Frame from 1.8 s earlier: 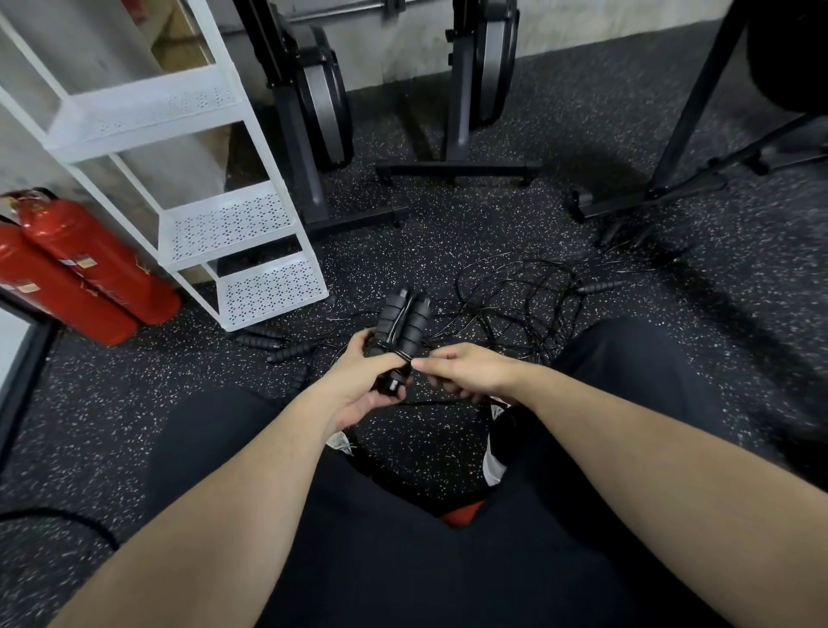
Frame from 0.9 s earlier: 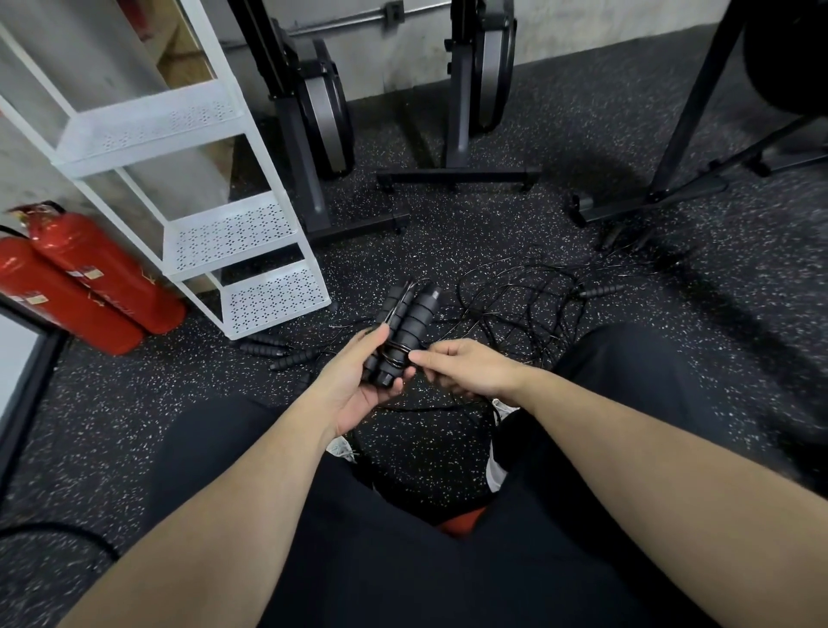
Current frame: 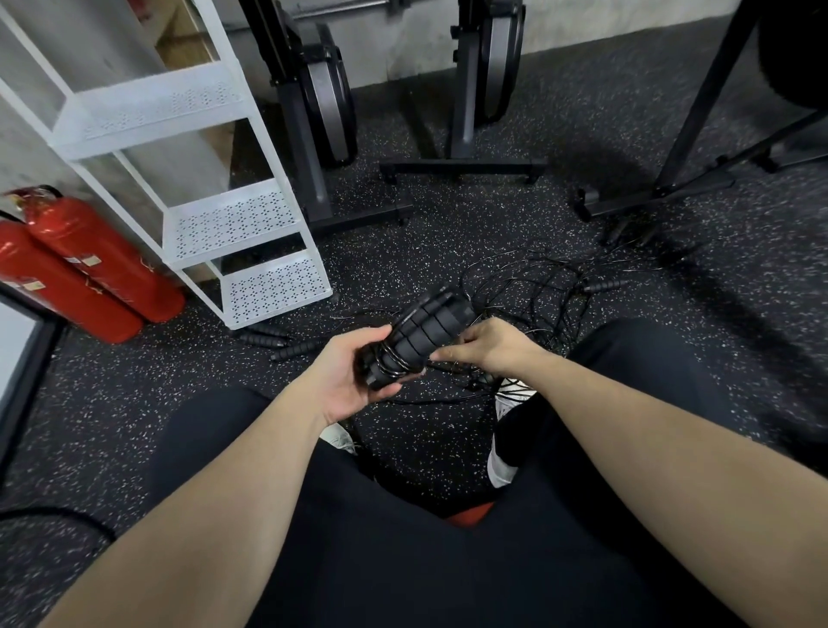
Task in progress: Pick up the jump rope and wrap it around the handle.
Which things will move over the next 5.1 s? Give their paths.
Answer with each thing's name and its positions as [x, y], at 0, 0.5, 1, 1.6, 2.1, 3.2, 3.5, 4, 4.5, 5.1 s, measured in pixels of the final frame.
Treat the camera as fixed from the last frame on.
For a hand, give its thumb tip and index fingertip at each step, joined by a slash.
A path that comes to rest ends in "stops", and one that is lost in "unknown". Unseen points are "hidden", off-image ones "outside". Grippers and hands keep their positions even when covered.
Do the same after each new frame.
black jump rope with foam handles: [414, 338] [430, 371] [431, 398] [421, 365] [408, 337] [402, 331] [389, 314] [371, 314] [416, 354] [426, 376]
left hand: [397, 333]/[413, 342] [412, 370]/[406, 361] [429, 396]/[420, 380] [416, 368]/[409, 350] [418, 347]/[398, 316] [387, 311]/[396, 320] [376, 306]/[389, 309] [355, 308]/[378, 307] [401, 342]/[423, 343] [408, 359]/[428, 356]
right hand: [427, 352]/[448, 353] [468, 347]/[451, 348] [431, 365]/[440, 362] [431, 347]/[433, 338] [421, 351]/[425, 364] [414, 347]/[433, 369] [419, 330]/[432, 361] [423, 334]/[444, 358] [435, 368]/[434, 371] [453, 361]/[438, 350]

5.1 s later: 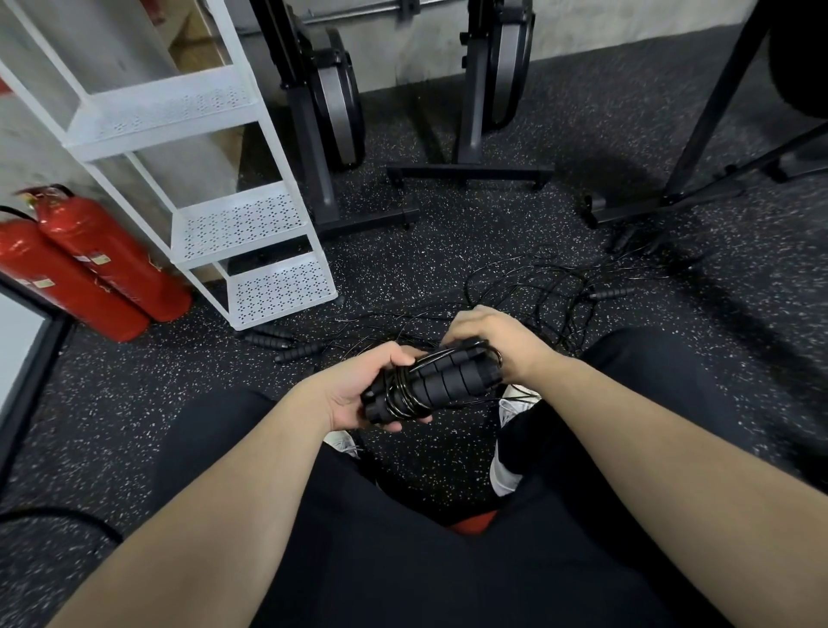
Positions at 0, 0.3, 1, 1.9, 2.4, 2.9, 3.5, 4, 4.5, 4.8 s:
black jump rope with foam handles: [431, 382] [430, 379] [450, 412] [429, 368] [423, 361] [427, 340] [419, 338] [409, 340] [410, 339] [415, 344]
left hand: [414, 365]/[434, 361] [418, 370]/[427, 359] [443, 401]/[459, 390] [424, 383]/[424, 361] [425, 374]/[430, 333] [426, 355]/[421, 310] [421, 353]/[416, 316] [406, 339]/[410, 318] [396, 326]/[425, 336] [413, 322]/[432, 340]
right hand: [458, 367]/[443, 355] [444, 362]/[443, 362] [448, 345]/[464, 345] [440, 343]/[442, 365] [430, 355]/[438, 367] [438, 360]/[430, 363] [428, 351]/[435, 365] [426, 340]/[430, 366] [425, 336]/[445, 353] [426, 345]/[455, 355]

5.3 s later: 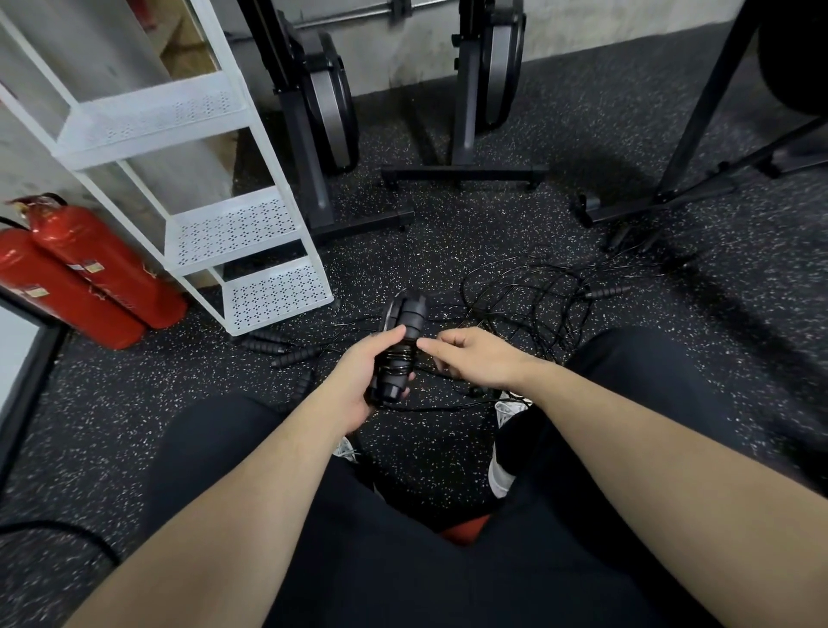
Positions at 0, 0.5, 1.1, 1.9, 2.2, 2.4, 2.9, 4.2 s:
black jump rope with foam handles: [397, 347] [367, 333] [400, 354] [454, 410] [446, 399] [430, 392] [410, 361] [360, 326]
left hand: [410, 332]/[415, 339] [369, 316]/[388, 327] [405, 338]/[436, 349] [446, 440]/[443, 378] [445, 426]/[438, 364] [432, 414]/[424, 345] [427, 365]/[402, 340] [355, 305]/[383, 312]
right hand: [416, 338]/[441, 364] [432, 324]/[414, 337] [440, 345]/[467, 355] [460, 366]/[463, 367] [460, 369]/[465, 366] [424, 365]/[442, 384] [413, 357]/[434, 374] [439, 312]/[446, 346]

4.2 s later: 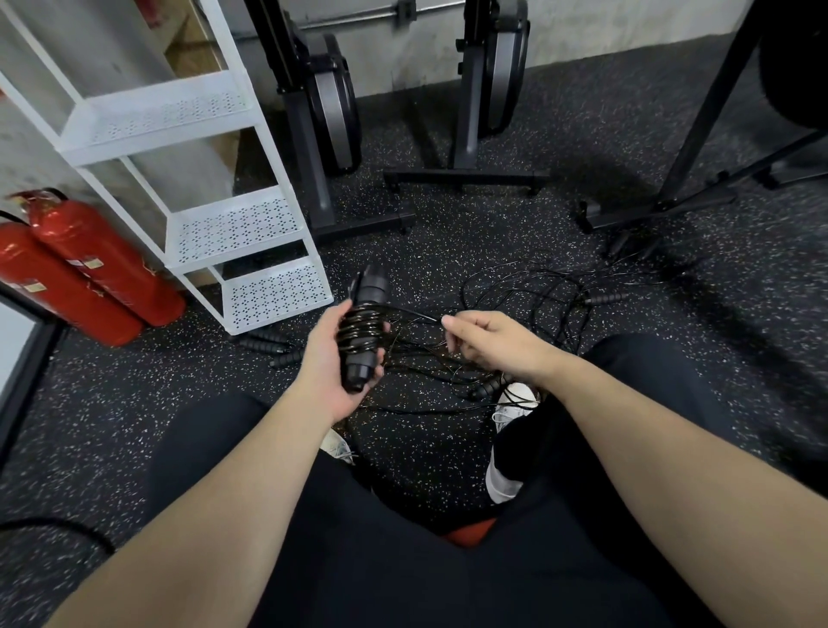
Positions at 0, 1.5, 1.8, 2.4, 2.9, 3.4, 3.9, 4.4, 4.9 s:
black jump rope with foam handles: [364, 329] [428, 412] [423, 425] [413, 399] [404, 392] [389, 353] [380, 353] [378, 358] [415, 413]
left hand: [358, 307]/[386, 315] [447, 386]/[439, 384] [451, 405]/[432, 384] [424, 372]/[417, 365] [413, 367]/[411, 360] [387, 338]/[405, 343] [384, 311]/[418, 334] [384, 317]/[423, 335] [441, 392]/[429, 390]
right hand: [443, 316]/[449, 350] [433, 359]/[444, 356] [425, 372]/[438, 368] [428, 353]/[422, 359] [425, 363]/[423, 374] [431, 344]/[429, 363] [429, 350]/[455, 379] [437, 344]/[452, 366] [459, 380]/[448, 364]

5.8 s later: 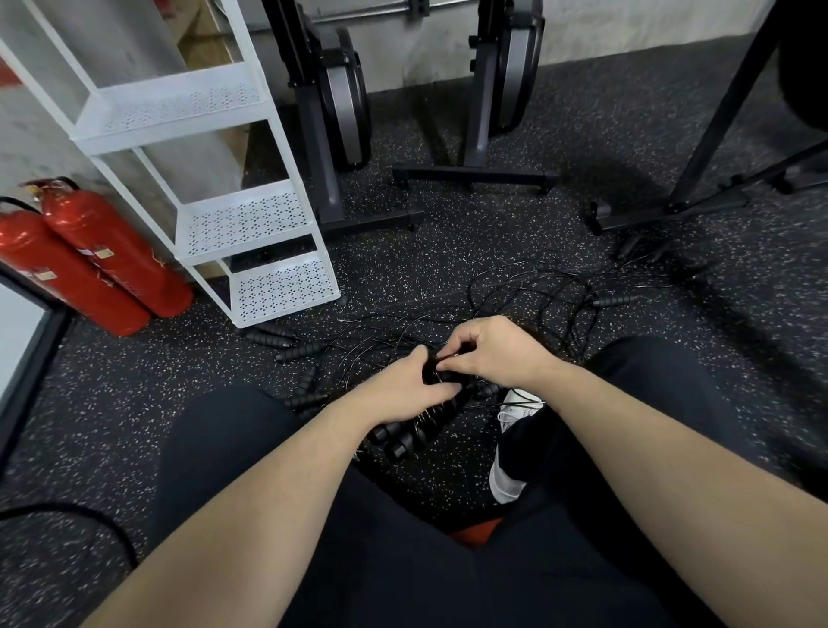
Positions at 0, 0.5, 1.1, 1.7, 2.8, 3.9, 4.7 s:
black jump rope with foam handles: [427, 412] [421, 381] [420, 392] [420, 385] [412, 346] [420, 369] [419, 379]
left hand: [460, 383]/[435, 372] [441, 350]/[413, 342] [434, 349]/[414, 343] [435, 325]/[433, 351] [407, 314]/[395, 301] [409, 322]/[418, 322] [417, 330]/[430, 344]
right hand: [436, 364]/[441, 360] [442, 351]/[452, 351] [434, 343]/[444, 359] [437, 338]/[452, 354] [456, 302]/[446, 295] [436, 331]/[436, 322] [437, 333]/[437, 328]

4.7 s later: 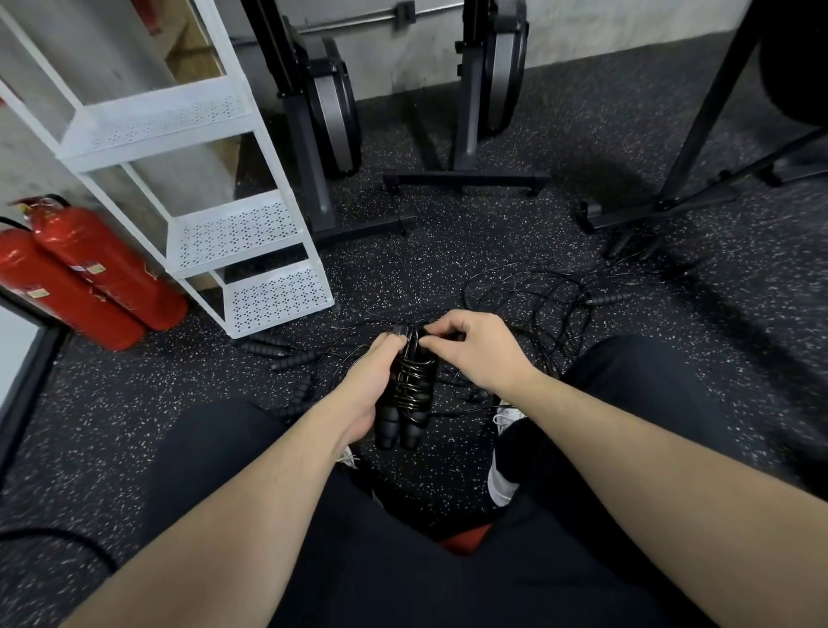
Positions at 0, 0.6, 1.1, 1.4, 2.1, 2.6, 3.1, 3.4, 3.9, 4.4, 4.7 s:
black jump rope with foam handles: [408, 386] [404, 384] [399, 386] [408, 379] [412, 383] [407, 377] [407, 375] [414, 348] [418, 365] [434, 331] [421, 287]
left hand: [405, 337]/[418, 350] [406, 334]/[416, 334] [403, 333]/[412, 347] [405, 324]/[414, 327] [402, 332]/[412, 337] [401, 320]/[414, 328] [418, 326]/[408, 343] [436, 334]/[409, 334] [442, 348]/[418, 333] [454, 341]/[420, 310] [440, 302]/[411, 276]
right hand: [424, 339]/[424, 334] [418, 339]/[419, 325] [419, 342]/[411, 329] [420, 329]/[415, 319] [416, 338]/[419, 299] [415, 335]/[415, 294] [415, 322]/[414, 324] [418, 316]/[431, 332] [421, 324]/[430, 337] [443, 306]/[452, 318] [430, 258]/[432, 264]

